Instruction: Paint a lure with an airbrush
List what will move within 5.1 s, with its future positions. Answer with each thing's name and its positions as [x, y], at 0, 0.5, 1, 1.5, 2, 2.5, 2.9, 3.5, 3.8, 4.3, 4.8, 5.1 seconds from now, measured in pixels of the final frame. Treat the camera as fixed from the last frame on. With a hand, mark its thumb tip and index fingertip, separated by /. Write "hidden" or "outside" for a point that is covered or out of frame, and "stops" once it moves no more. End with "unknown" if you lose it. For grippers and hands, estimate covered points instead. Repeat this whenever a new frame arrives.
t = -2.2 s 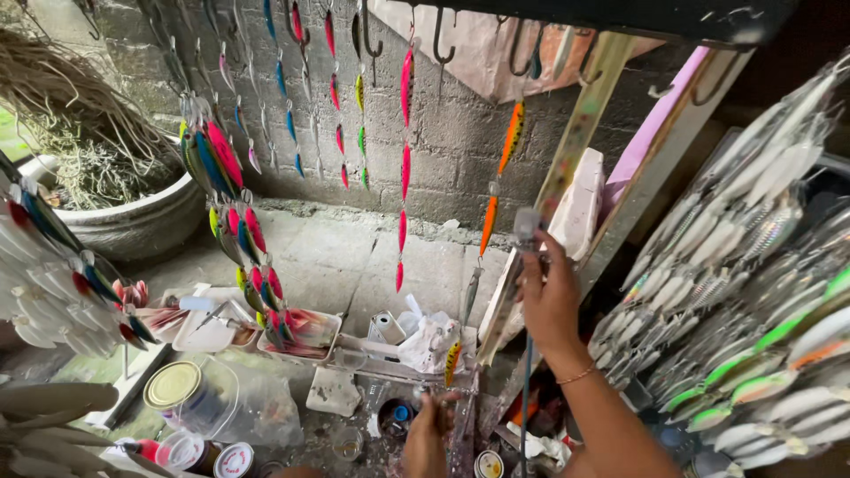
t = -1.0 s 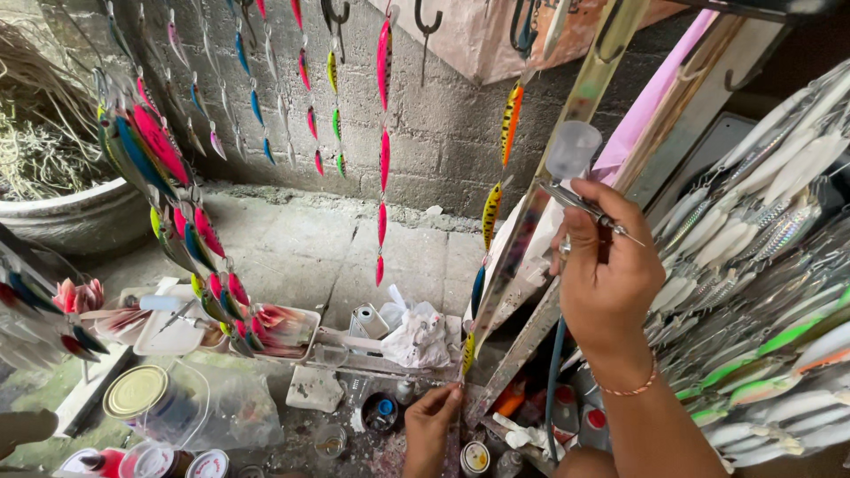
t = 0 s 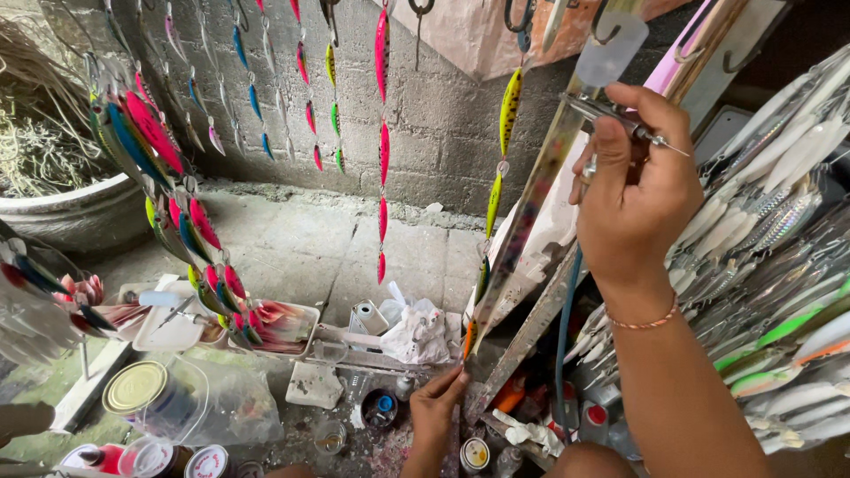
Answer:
silver airbrush with clear cup: [604, 114] [589, 143] [570, 188] [599, 134] [616, 115] [581, 169] [604, 114] [610, 106] [570, 184] [601, 114] [601, 114] [576, 187]
right hand: [615, 122]/[611, 96] [597, 156]/[611, 146] [572, 198]/[573, 180] [605, 149]/[620, 136] [624, 121]/[627, 108] [586, 182]/[602, 170] [614, 129]/[623, 113] [623, 111]/[622, 93] [576, 196]/[576, 178] [614, 122]/[631, 110] [617, 121]/[623, 111] [577, 198]/[588, 184]

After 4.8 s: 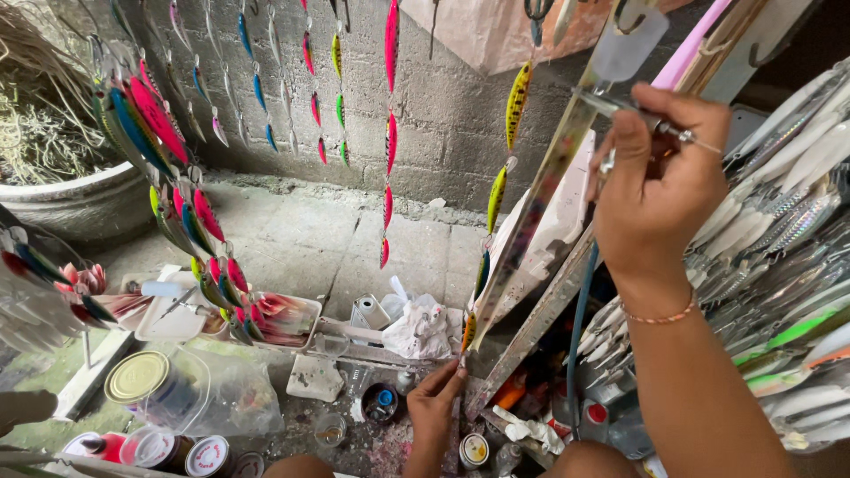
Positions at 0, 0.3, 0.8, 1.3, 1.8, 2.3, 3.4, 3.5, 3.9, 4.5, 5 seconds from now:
silver airbrush with clear cup: [616, 109] [588, 184] [618, 115] [629, 104] [607, 157] [573, 245] [581, 229] [570, 253] [582, 235] [577, 242] [557, 280]
left hand: [466, 374]/[457, 359] [460, 377]/[448, 357] [463, 373]/[454, 358] [460, 373]/[455, 359] [467, 376]/[459, 362] [463, 380]/[460, 364] [471, 382]/[468, 368] stops
right hand: [633, 116]/[639, 106] [588, 196]/[599, 181] [636, 125]/[645, 114] [650, 112]/[651, 95] [615, 168]/[624, 159] [574, 258]/[605, 215] [584, 239]/[587, 222] [573, 268]/[586, 262] [583, 248]/[598, 238] [581, 257]/[591, 251] [562, 294]/[565, 275]

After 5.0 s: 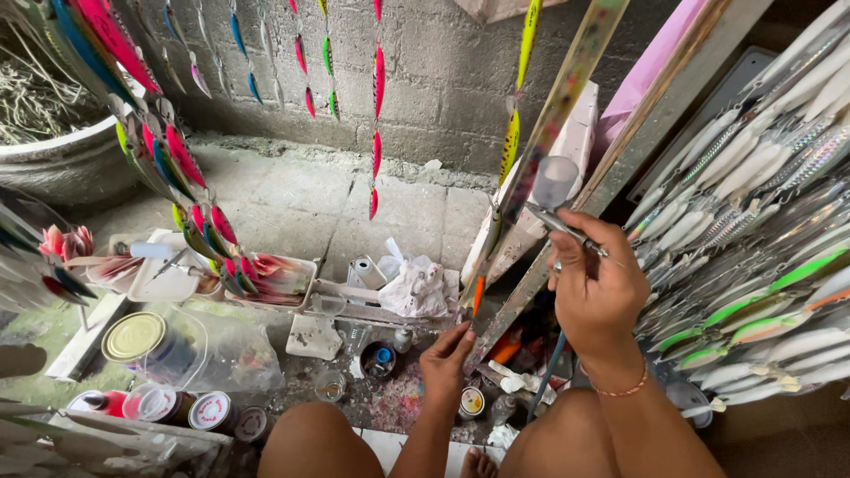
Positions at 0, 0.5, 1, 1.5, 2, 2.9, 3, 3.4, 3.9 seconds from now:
silver airbrush with clear cup: [558, 223] [569, 214] [588, 160] [588, 167] [567, 212] [597, 148] [579, 179] [580, 179] [560, 224]
right hand: [563, 237]/[566, 219] [570, 232]/[584, 218] [593, 175]/[606, 157] [592, 181]/[608, 172] [568, 229]/[584, 216] [599, 161]/[604, 137] [583, 196]/[597, 190] [583, 194]/[598, 186] [565, 240]/[578, 228]

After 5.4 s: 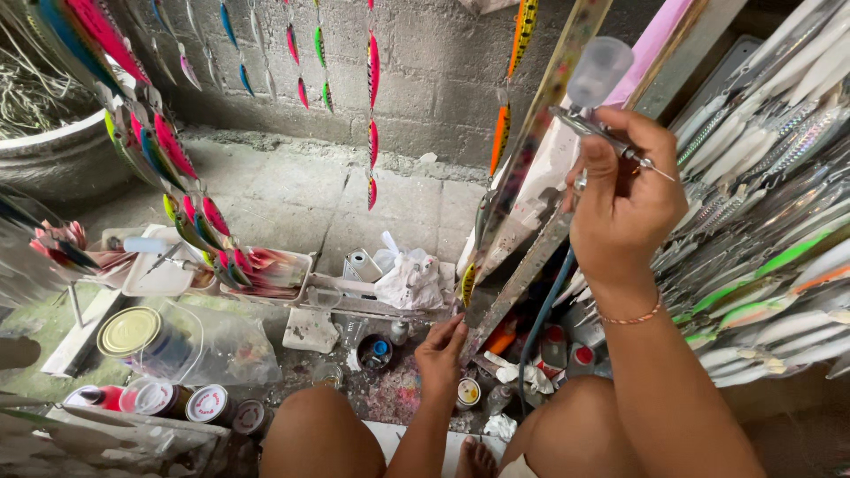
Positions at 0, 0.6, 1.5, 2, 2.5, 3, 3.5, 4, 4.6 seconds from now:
silver airbrush with clear cup: [588, 130] [528, 295] [537, 263] [519, 284] [525, 288] [540, 262] [555, 249] [544, 270] [532, 267]
left hand: [465, 327]/[462, 314] [460, 327]/[455, 314] [465, 329]/[458, 318] [460, 326]/[456, 316] [468, 327]/[459, 318] [463, 326]/[456, 316] [466, 331]/[457, 320] [456, 336]/[447, 325] [457, 336]/[448, 323]
right hand: [597, 140]/[603, 122] [535, 300]/[536, 280] [540, 266]/[551, 257] [526, 294]/[533, 284] [531, 298]/[537, 288] [545, 267]/[552, 256] [564, 258]/[566, 240] [545, 276]/[556, 267] [531, 274]/[543, 265]

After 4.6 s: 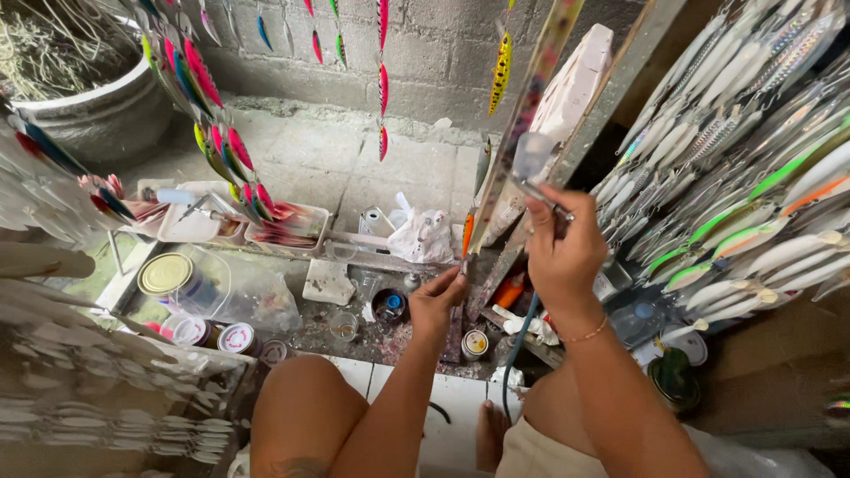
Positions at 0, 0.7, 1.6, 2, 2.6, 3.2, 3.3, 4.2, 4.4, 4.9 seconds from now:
silver airbrush with clear cup: [534, 193] [542, 166] [525, 209] [543, 165] [546, 173] [542, 182] [544, 163] [525, 253] [511, 278] [508, 276]
right hand: [532, 198]/[544, 191] [544, 173]/[553, 163] [520, 212]/[532, 205] [544, 169]/[552, 160] [548, 178]/[560, 167] [542, 187]/[554, 180] [546, 167]/[553, 156] [523, 260]/[536, 233] [520, 286]/[519, 270] [511, 282]/[517, 269]

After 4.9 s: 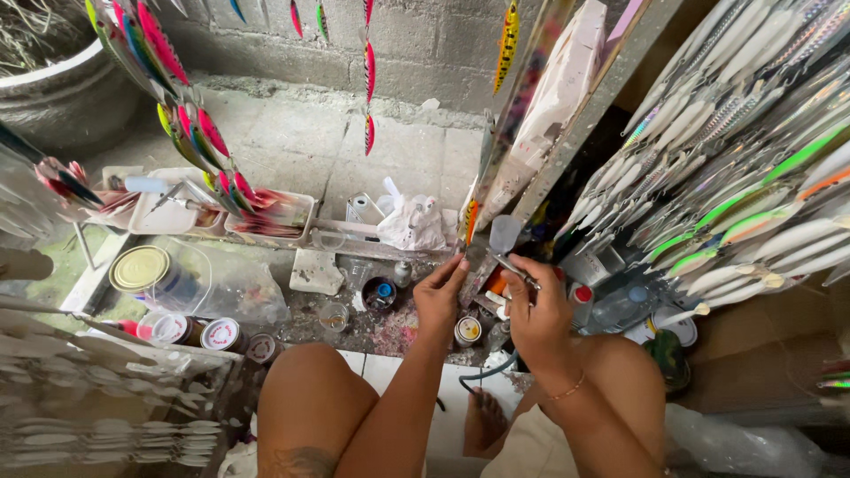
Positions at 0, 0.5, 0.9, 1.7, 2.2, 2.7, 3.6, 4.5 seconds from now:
silver airbrush with clear cup: [507, 266] [525, 245] [511, 248] [525, 223] [520, 236] [513, 263] [525, 228] [503, 269]
right hand: [511, 272]/[517, 258] [529, 249]/[533, 239] [515, 257]/[523, 245] [530, 231]/[534, 220] [521, 242]/[529, 232] [515, 267]/[522, 257] [531, 234]/[535, 222] [504, 271]/[510, 261]

